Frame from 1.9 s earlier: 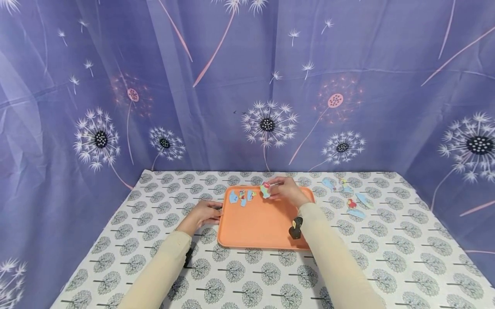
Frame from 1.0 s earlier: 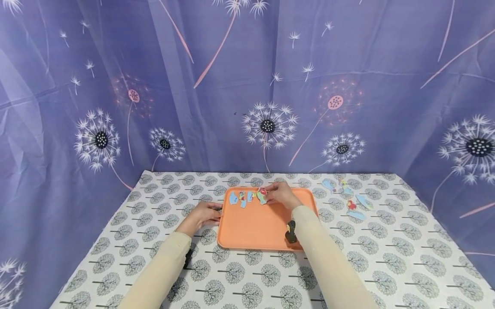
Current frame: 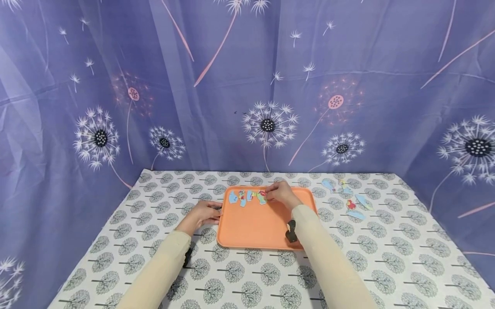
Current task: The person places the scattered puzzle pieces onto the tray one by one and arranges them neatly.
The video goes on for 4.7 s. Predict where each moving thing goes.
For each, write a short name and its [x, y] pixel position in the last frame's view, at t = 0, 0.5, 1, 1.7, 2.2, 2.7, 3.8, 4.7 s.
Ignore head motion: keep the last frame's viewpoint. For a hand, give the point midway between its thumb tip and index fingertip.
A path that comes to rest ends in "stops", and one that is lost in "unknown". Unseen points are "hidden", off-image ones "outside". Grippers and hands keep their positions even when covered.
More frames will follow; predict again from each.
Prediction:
right hand: [268, 194] [272, 189] [285, 182] [317, 183] [340, 188] [356, 196] [353, 205] [351, 199]

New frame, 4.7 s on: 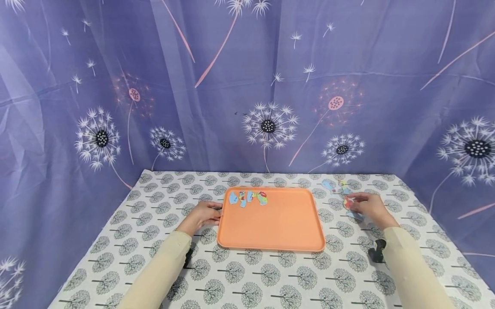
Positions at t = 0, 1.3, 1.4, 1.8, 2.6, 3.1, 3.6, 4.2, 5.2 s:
red and yellow puzzle piece: [348, 203] [312, 186] [308, 186] [292, 185] [274, 193] stops
right hand: [351, 200] [315, 184] [311, 184] [297, 184] [279, 191] [275, 193] [276, 194] [287, 185] [329, 179]

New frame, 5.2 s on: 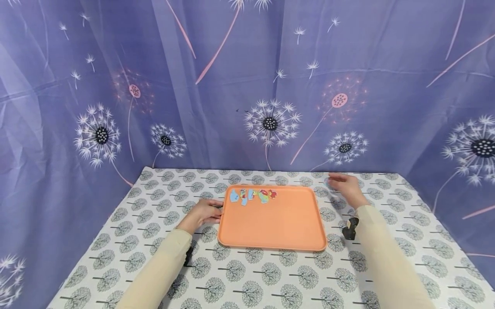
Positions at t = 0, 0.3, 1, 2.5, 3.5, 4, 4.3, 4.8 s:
light blue puzzle piece with white tip: [330, 183] [330, 183] [329, 184] [327, 182] [301, 188] [287, 192] stops
right hand: [331, 178] [335, 180] [336, 186] [334, 181] [306, 187] [293, 191] [290, 193] [289, 193]

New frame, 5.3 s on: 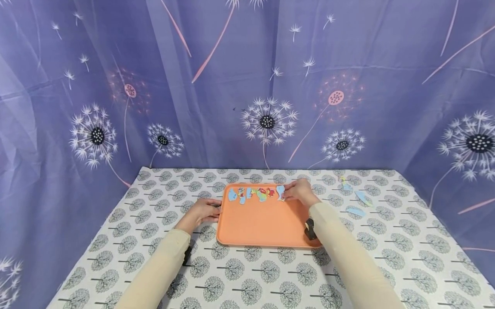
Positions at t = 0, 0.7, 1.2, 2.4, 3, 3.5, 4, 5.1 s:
curved blue and green puzzle piece: hidden hidden hidden [362, 198] [362, 198] [361, 196] [362, 196] [350, 191]
right hand: [286, 192] [286, 194] [291, 184] [358, 184] [369, 193] [368, 197] [368, 197] [354, 187]

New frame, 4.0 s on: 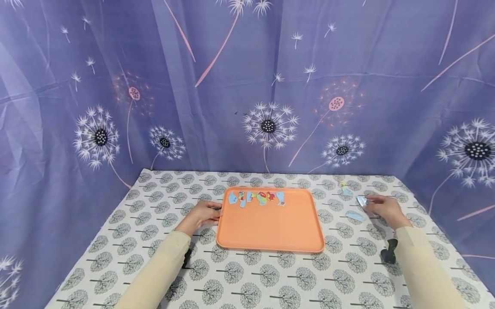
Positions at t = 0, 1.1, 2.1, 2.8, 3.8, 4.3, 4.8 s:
curved blue and green puzzle piece: [362, 201] [350, 195] [306, 188] [291, 194] [292, 198] stops
right hand: [368, 202] [354, 191] [311, 184] [296, 191] [296, 196] [296, 193] [308, 183]

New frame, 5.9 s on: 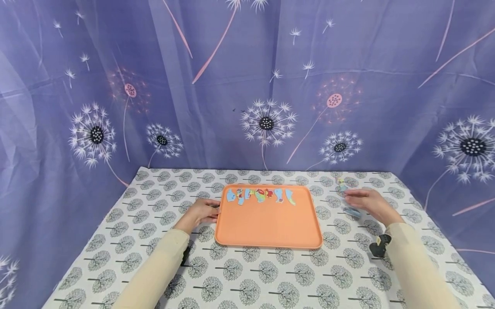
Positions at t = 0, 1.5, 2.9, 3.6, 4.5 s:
light blue strip puzzle piece: [353, 212] [351, 211] [325, 196] [307, 193] [300, 196]
right hand: [348, 196] [354, 210] [330, 194] [312, 192] [304, 192]

